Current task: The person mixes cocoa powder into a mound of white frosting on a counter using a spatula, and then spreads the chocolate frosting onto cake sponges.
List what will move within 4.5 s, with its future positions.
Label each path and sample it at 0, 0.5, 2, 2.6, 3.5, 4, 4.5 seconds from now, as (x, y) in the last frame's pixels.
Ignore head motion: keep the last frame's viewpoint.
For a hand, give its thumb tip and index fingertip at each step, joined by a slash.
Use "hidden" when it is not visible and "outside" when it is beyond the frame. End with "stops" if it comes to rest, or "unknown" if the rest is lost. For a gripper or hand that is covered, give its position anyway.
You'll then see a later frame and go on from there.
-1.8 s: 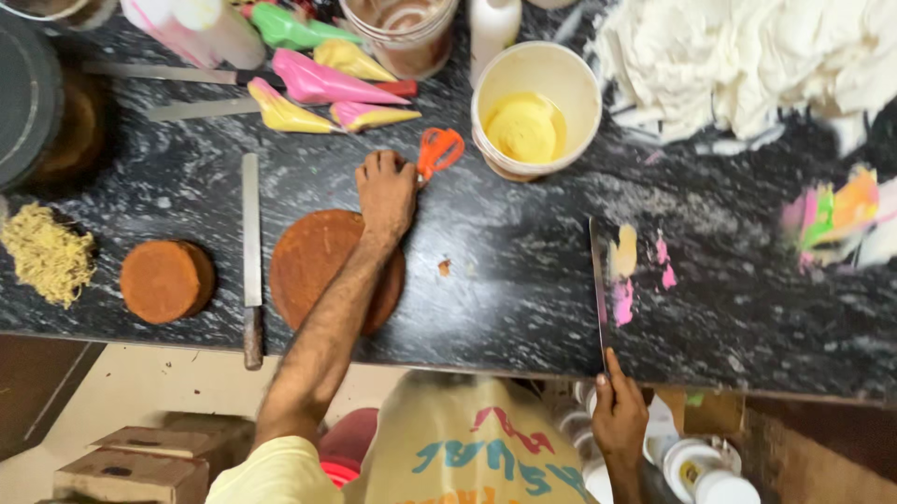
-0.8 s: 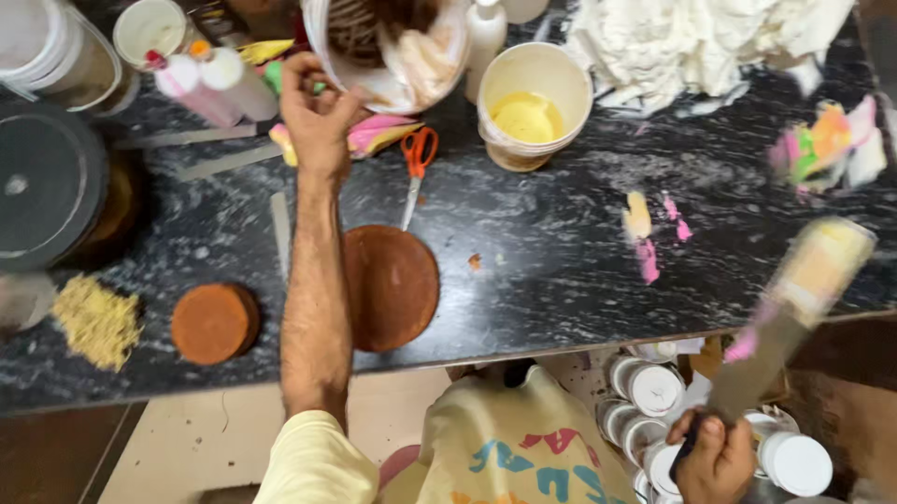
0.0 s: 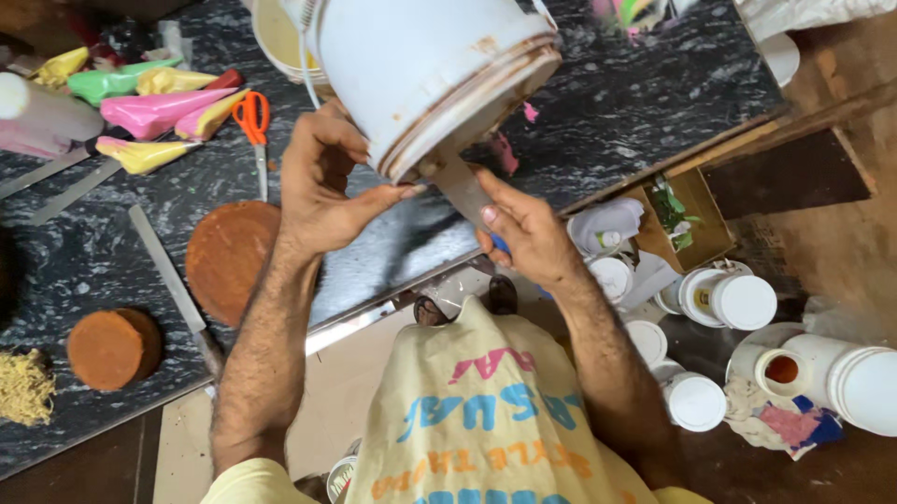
blue-handled icing spatula: (462, 189) (609, 118) (717, 104) (613, 161) (537, 204) (528, 189) (493, 258)
white bucket of chocolate frosting: (428, 70) (288, 23) outside stops
left hand: (411, 188)/(365, 146) (292, 88)/(228, 67) (202, 147)/(208, 147) (399, 296)/(364, 287) (410, 302)/(380, 274) (407, 308)/(382, 279) (413, 297)/(383, 266)
right hand: (488, 208)/(478, 171) (615, 198)/(621, 167) (697, 148)/(712, 139) (648, 199)/(647, 172) (546, 280)/(541, 262) (541, 266)/(531, 234) (528, 292)/(524, 298)

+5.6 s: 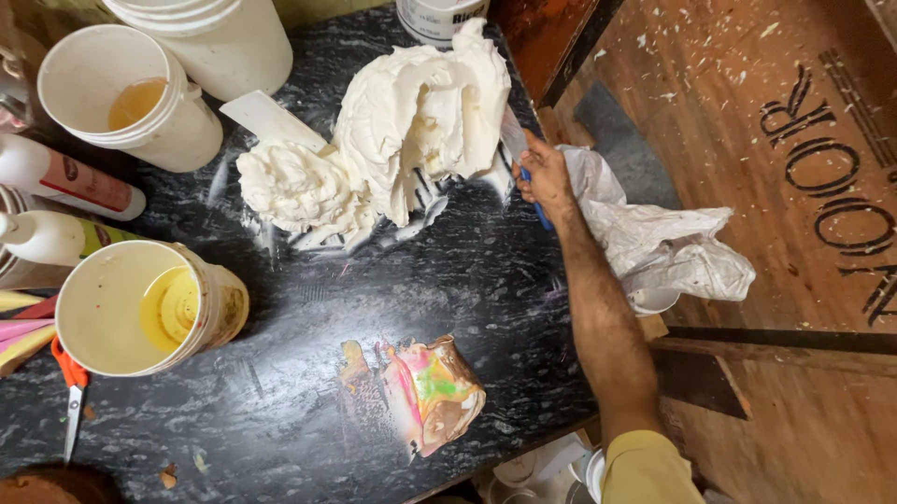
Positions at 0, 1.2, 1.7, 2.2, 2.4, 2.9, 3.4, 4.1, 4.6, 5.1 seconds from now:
blue-handled icing spatula: (516, 147) (335, 483) (562, 188) (525, 168) (550, 227) (514, 463) (471, 451) (518, 361) (564, 173) (565, 195)
left hand: (261, 492)/(239, 478) outside unknown
right hand: (521, 154)/(519, 130) outside (570, 235)/(578, 198) (536, 199)/(534, 170) (560, 260)/(551, 222) outside/(520, 503) outside/(490, 497) (547, 462)/(551, 416) (575, 237)/(590, 196) (563, 223)/(574, 181)

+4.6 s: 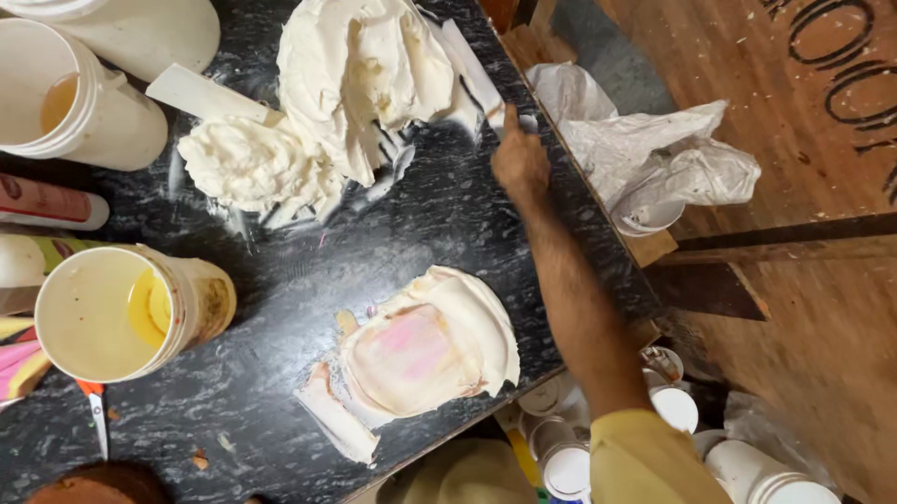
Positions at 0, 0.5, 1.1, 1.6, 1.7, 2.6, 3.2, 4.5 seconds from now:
blue-handled icing spatula: (481, 87) (472, 100) (513, 366) (411, 434) (461, 389) (372, 434) (439, 362) (607, 374)
left hand: (306, 480)/(278, 476) (324, 501)/(286, 489) outside outside outside outside outside outside
right hand: (505, 150)/(512, 105) (477, 129)/(481, 85) (523, 429)/(523, 394) (456, 489)/(430, 455) (503, 470)/(479, 414) (412, 493)/(413, 450) (486, 413)/(469, 382) outside

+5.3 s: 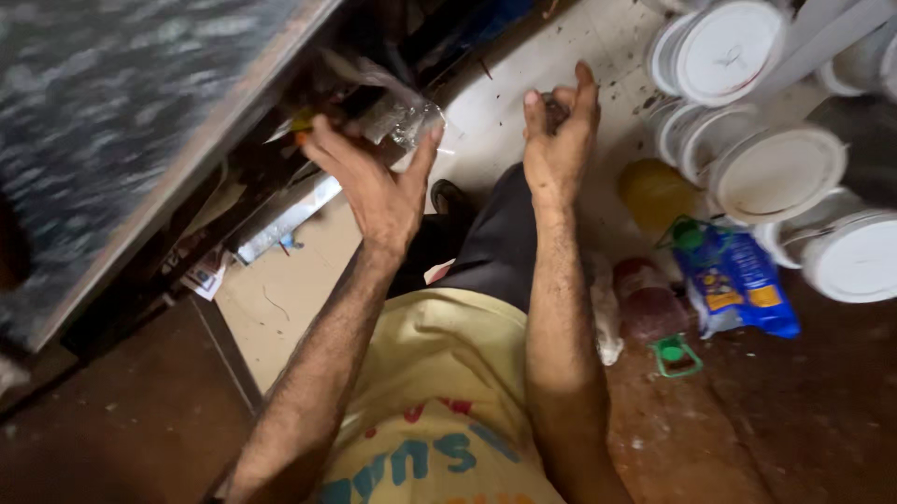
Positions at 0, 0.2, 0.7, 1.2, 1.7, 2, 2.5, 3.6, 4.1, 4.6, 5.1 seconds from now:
brown and red cocoa powder packet: hidden hidden hidden hidden hidden hidden hidden hidden (417, 188) (696, 82) hidden
left hand: (432, 138)/(334, 116) (376, 110)/(328, 110) (383, 53)/(377, 72) (322, 98)/(320, 75) (360, 125)/(357, 125) (363, 112)/(365, 106) (299, 112)/(302, 108) (261, 15)/(253, 13) (258, 13)/(241, 10) (569, 70)/(581, 9) unknown
right hand: (528, 97)/(575, 66) (503, 84)/(565, 43) (418, 45)/outside (423, 47)/(433, 36) (346, 22)/outside (392, 39)/(405, 20) outside outside (458, 238)/(473, 226) unknown

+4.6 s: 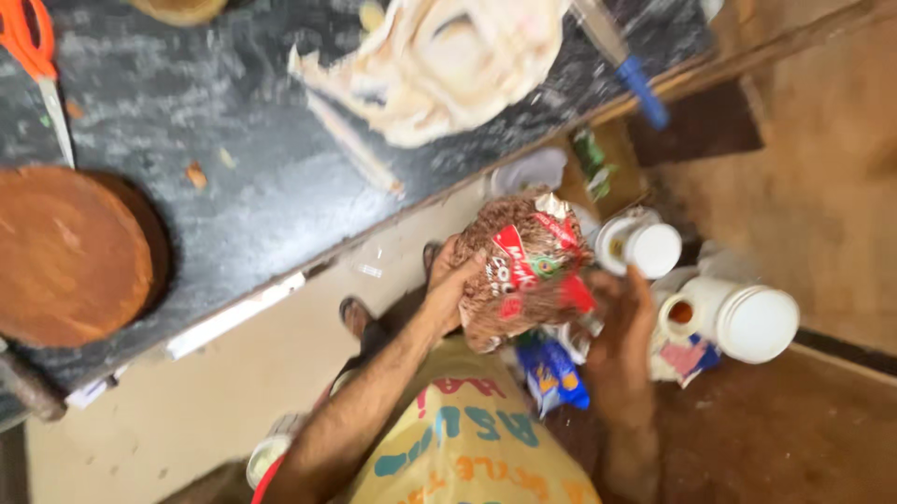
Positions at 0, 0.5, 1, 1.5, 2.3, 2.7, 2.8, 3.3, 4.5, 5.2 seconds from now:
blue-handled icing spatula: (611, 49) (611, 49) (611, 49) (611, 49) (611, 49) (611, 49) (611, 49) (611, 49) (611, 49) (580, 62)
white tub of yellow liquid: (179, 8) (179, 8) (179, 8) (179, 8) (179, 8) (179, 8) (179, 8) (179, 8) (179, 8) outside
brown and red cocoa powder packet: (521, 266) (616, 135) outside outside (600, 6) (612, 119) (599, 140) (647, 246) hidden hidden
left hand: (485, 261)/(482, 238) (567, 199)/(560, 130) (539, 48)/(572, 45) (559, 40)/(580, 53) (574, 98)/(585, 94) (542, 156)/(541, 115) (531, 151)/(528, 95) (494, 230)/(484, 188) (194, 253)/(200, 237) outside
right hand: (592, 321)/(598, 280) (644, 101)/(648, 83) outside outside outside (650, 139)/(678, 107) (649, 168)/(667, 133) (685, 283)/(673, 245) (533, 161)/(542, 148) (602, 141)/(589, 153)

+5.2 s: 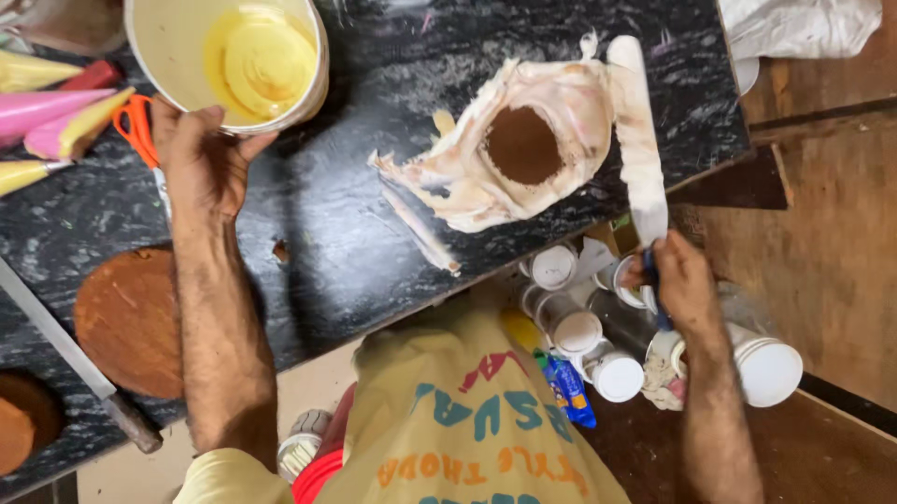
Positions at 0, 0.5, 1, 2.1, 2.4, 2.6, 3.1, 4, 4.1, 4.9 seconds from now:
blue-handled icing spatula: (645, 182) (551, 187) (520, 198) (514, 194) (520, 203) (490, 182) (559, 163) (518, 148) (495, 138) (537, 156)
white tub of yellow liquid: (231, 59) (487, 200) (533, 172) (491, 164) (481, 158) (473, 155) (291, 128) (249, 100) stops
left hand: (212, 107)/(195, 77) (402, 171)/(360, 155) (476, 172)/(440, 159) (480, 169)/(442, 131) (475, 163)/(437, 136) (476, 150)/(440, 126) (277, 136)/(271, 107) (386, 331)/(339, 302) (378, 327)/(338, 302) (358, 318)/(339, 294)
right hand: (656, 236)/(642, 242) (594, 261)/(592, 226) (594, 271)/(588, 236) (580, 260)/(578, 223) (584, 256)/(572, 223) (562, 256)/(558, 220) (610, 233)/(601, 203) (534, 230)/(536, 197) (510, 240)/(512, 206) (540, 259)/(529, 222)

